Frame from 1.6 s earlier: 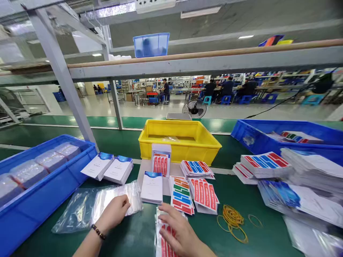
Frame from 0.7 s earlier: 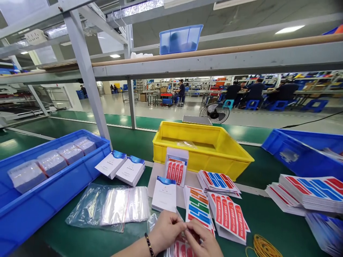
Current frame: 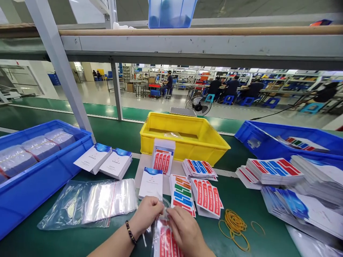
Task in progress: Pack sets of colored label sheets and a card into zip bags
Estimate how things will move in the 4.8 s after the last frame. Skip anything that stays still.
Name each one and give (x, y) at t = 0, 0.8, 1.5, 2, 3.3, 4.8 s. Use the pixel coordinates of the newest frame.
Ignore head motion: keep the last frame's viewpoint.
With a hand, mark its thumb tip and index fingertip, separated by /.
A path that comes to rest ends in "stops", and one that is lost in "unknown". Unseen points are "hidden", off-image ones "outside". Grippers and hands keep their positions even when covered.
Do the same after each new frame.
clear zip bag: (159, 230) (172, 247) (182, 251) (182, 251) (182, 251) (175, 242)
white card with blue header: (151, 183) (150, 184) (172, 215) (178, 243) (159, 194) (203, 196)
multicolored label sheet: (182, 194) (182, 194) (182, 194) (182, 187) (170, 220) (203, 182)
red label sheet: (207, 196) (207, 196) (207, 196) (207, 196) (205, 192) (188, 191)
left hand: (163, 204)/(160, 213) (168, 243)/(169, 253) (165, 209)/(172, 208) (173, 245)/(180, 253) (168, 201)/(172, 206) (168, 220)/(171, 227)
right hand: (171, 218)/(166, 212) (159, 201)/(153, 191) (195, 202)/(185, 198) (171, 200)/(173, 201) (208, 201)/(207, 207) (203, 194)/(201, 190)

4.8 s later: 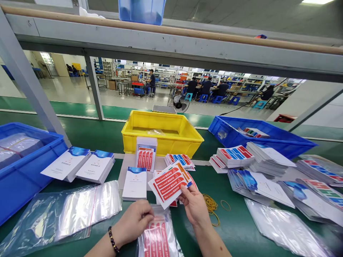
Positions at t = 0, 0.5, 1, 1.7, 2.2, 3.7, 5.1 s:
clear zip bag: (158, 236) (157, 239) (158, 239) (155, 236) (152, 239) (154, 243) (160, 245)
white card with blue header: (181, 187) (173, 199) (171, 210) hidden hidden hidden hidden
multicolored label sheet: (181, 173) (167, 182) (161, 191) (156, 215) (155, 216) (158, 222) (155, 222)
red label sheet: (169, 184) (161, 200) (159, 213) (154, 239) (152, 242) (153, 246) (162, 251)
left hand: (151, 215)/(154, 222) (155, 212)/(154, 218) (154, 212)/(155, 217) (154, 206)/(149, 210) (154, 207)/(151, 211) (157, 210)/(154, 213) (143, 196)/(145, 199)
right hand: (181, 185)/(179, 181) (173, 193)/(171, 179) (168, 199)/(164, 188) (160, 212)/(157, 205) (157, 209)/(160, 214) (155, 210)/(158, 216) (159, 205)/(159, 211)

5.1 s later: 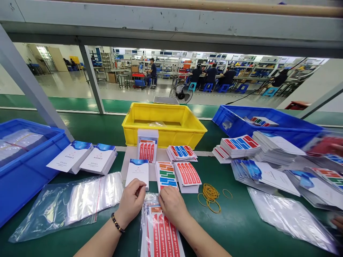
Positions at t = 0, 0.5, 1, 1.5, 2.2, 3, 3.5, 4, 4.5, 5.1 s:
red label sheet: (163, 236) (157, 240) (157, 240) hidden hidden hidden hidden hidden hidden hidden
clear zip bag: (105, 193) (102, 194) (101, 196) (150, 219) (149, 218) (145, 214) (153, 218) (151, 228) (171, 226) (171, 226)
white card with blue header: (138, 172) (138, 172) (138, 172) (138, 172) (138, 172) (138, 172) (138, 172) (136, 175) (154, 205) (155, 214)
left hand: (144, 186)/(147, 189) (113, 184)/(114, 192) (113, 194)/(110, 202) (156, 191)/(152, 202) (152, 196)/(152, 201) (144, 186)/(143, 197) (150, 210)/(151, 217) (153, 220)/(151, 226) (150, 197)/(154, 195) (154, 195)/(160, 202)
right hand: (161, 194)/(161, 200) (139, 247)/(139, 207) (146, 205)/(141, 201) (158, 197)/(150, 190) (154, 199)/(151, 203) (154, 201)/(149, 200) (162, 200)/(164, 210) (145, 187)/(140, 186) (174, 189)/(167, 190) (174, 181)/(168, 181)

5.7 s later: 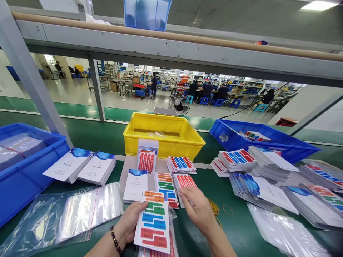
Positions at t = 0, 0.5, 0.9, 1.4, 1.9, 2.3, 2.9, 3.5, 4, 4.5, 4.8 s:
clear zip bag: (171, 241) (171, 241) (171, 241) (171, 241) (171, 241) (171, 241) (171, 241) (164, 241) (164, 240) (160, 235) (161, 234)
white card with blue header: hidden hidden hidden hidden hidden hidden (165, 202) (183, 197) (174, 210) hidden hidden
multicolored label sheet: (153, 221) (154, 223) (154, 223) (153, 222) (153, 218) (145, 219) (151, 189) (181, 178) (164, 189) (155, 221) (157, 219)
red label sheet: (186, 183) (185, 185) (186, 185) (186, 185) (176, 189) (154, 206) (153, 213) (169, 194) (161, 213) (155, 244) (158, 242)
left hand: (151, 200)/(156, 205) (153, 203)/(157, 207) (152, 203)/(158, 206) (153, 202)/(157, 204) (152, 201)/(154, 203) (147, 195)/(152, 201) (153, 204)/(157, 202) (157, 226)/(159, 234) (158, 216)/(157, 222) (155, 207)/(153, 208) (156, 208)/(150, 214)
right hand: (183, 195)/(177, 194) (184, 196)/(187, 191) (186, 196)/(188, 195) (186, 197)/(187, 194) (181, 201)/(176, 202) (151, 229)/(146, 234) (167, 204)/(166, 194) (182, 188)/(180, 184) (168, 200)/(168, 184) (160, 218)/(157, 216) (161, 215)/(159, 204)

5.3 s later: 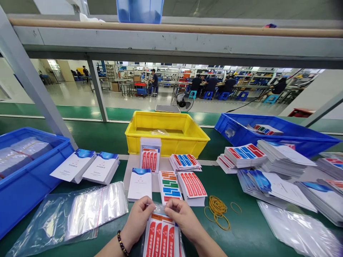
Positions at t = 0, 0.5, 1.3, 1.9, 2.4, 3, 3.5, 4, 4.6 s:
clear zip bag: (161, 234) (158, 235) (159, 230) (159, 238) (159, 242) (159, 242) hidden hidden hidden
clear zip bag: hidden hidden hidden (103, 208) (103, 208) (102, 208) (150, 228) (154, 222) (154, 220)
left hand: (157, 203)/(152, 211) (159, 214)/(157, 217) (155, 203)/(152, 210) (145, 195)/(148, 194) (150, 211)/(156, 210) (107, 207)/(108, 214) (158, 212)/(155, 223) (160, 206)/(155, 218) (155, 206)/(149, 215)
right hand: (163, 207)/(168, 213) (158, 212)/(163, 218) (167, 203)/(171, 210) unknown

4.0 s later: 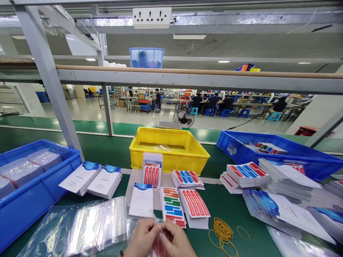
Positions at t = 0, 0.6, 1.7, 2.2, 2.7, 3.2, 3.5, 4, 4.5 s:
clear zip bag: (155, 239) (155, 237) outside outside stops
white card with blue header: (142, 200) (142, 200) (140, 201) (153, 219) (158, 243) (159, 244) (161, 246) hidden hidden
multicolored label sheet: (173, 206) (173, 206) (173, 206) (173, 206) (172, 205) (169, 204) (175, 202) (159, 242) (158, 239)
left hand: (161, 223)/(156, 237) (156, 223)/(150, 233) (158, 255)/outside (146, 208)/(161, 220) (158, 233)/(166, 232) (159, 234)/(166, 236) (158, 223)/(166, 232) (162, 227)/(164, 229) (161, 222)/(161, 224)
right hand: (160, 231)/(159, 237) (160, 233)/(157, 224) (145, 220)/(141, 208) (169, 226)/(160, 224) (169, 199)/(167, 194) (168, 186)/(167, 188) (176, 178)/(172, 179) (168, 204)/(165, 204) (190, 210)/(193, 206)

